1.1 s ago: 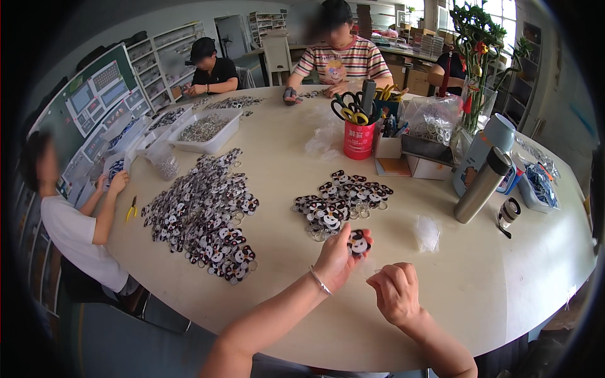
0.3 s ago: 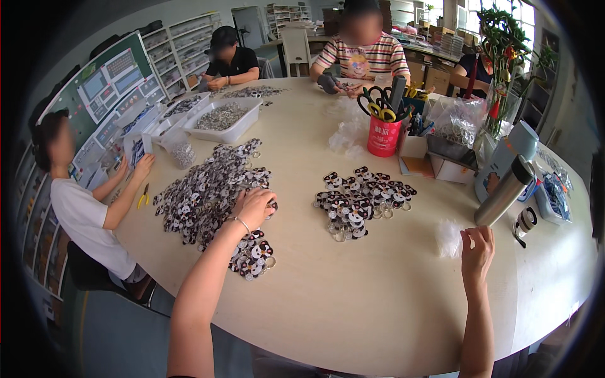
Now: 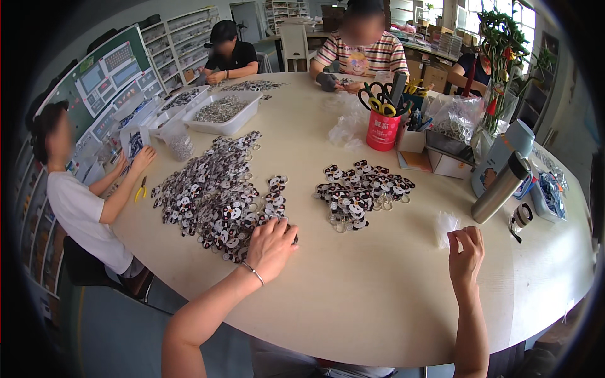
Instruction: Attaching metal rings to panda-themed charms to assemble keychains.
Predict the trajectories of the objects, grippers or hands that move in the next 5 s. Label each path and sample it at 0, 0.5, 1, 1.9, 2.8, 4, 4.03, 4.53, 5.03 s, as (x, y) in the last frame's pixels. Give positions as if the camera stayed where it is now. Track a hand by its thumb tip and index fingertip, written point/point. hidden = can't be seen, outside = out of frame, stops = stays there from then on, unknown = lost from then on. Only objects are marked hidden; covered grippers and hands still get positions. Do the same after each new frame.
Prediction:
panda charm keychain: (275, 203) (308, 235) (345, 270) (371, 303) (372, 304) (370, 309) (368, 308) (373, 306) (364, 293)
bunch of panda keychains: (286, 238) (290, 267) stops
small clear plastic film: (452, 232) (445, 250) (414, 267) (378, 291) (369, 299) hidden hidden hidden hidden
left hand: (296, 249)/(295, 229) (298, 211)/(291, 191) (341, 282)/(339, 262) (360, 322)/(366, 308) (354, 332)/(360, 321) (357, 332)/(357, 322) (357, 332)/(356, 322) (357, 326)/(356, 321) (358, 271)/(370, 280)
right hand: (452, 235)/(455, 235) (444, 253)/(448, 253) (411, 272)/(415, 270) (378, 297)/(380, 290) (373, 310)/(369, 298) (379, 307)/(372, 291) (378, 308)/(370, 292) (374, 303)/(375, 292) (369, 287)/(371, 278)

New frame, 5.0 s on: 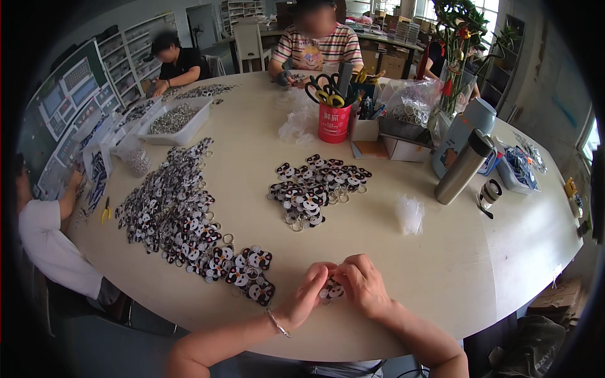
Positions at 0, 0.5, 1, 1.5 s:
panda charm keychain: (332, 287) (337, 272) (297, 188) (304, 203)
left hand: (320, 267)/(336, 274) (342, 248)/(349, 269) (299, 165)/(305, 176) (258, 271)/(252, 248)
right hand: (336, 282)/(336, 273) (346, 284)/(343, 267) (396, 220)/(400, 217) (423, 195)/(423, 199)

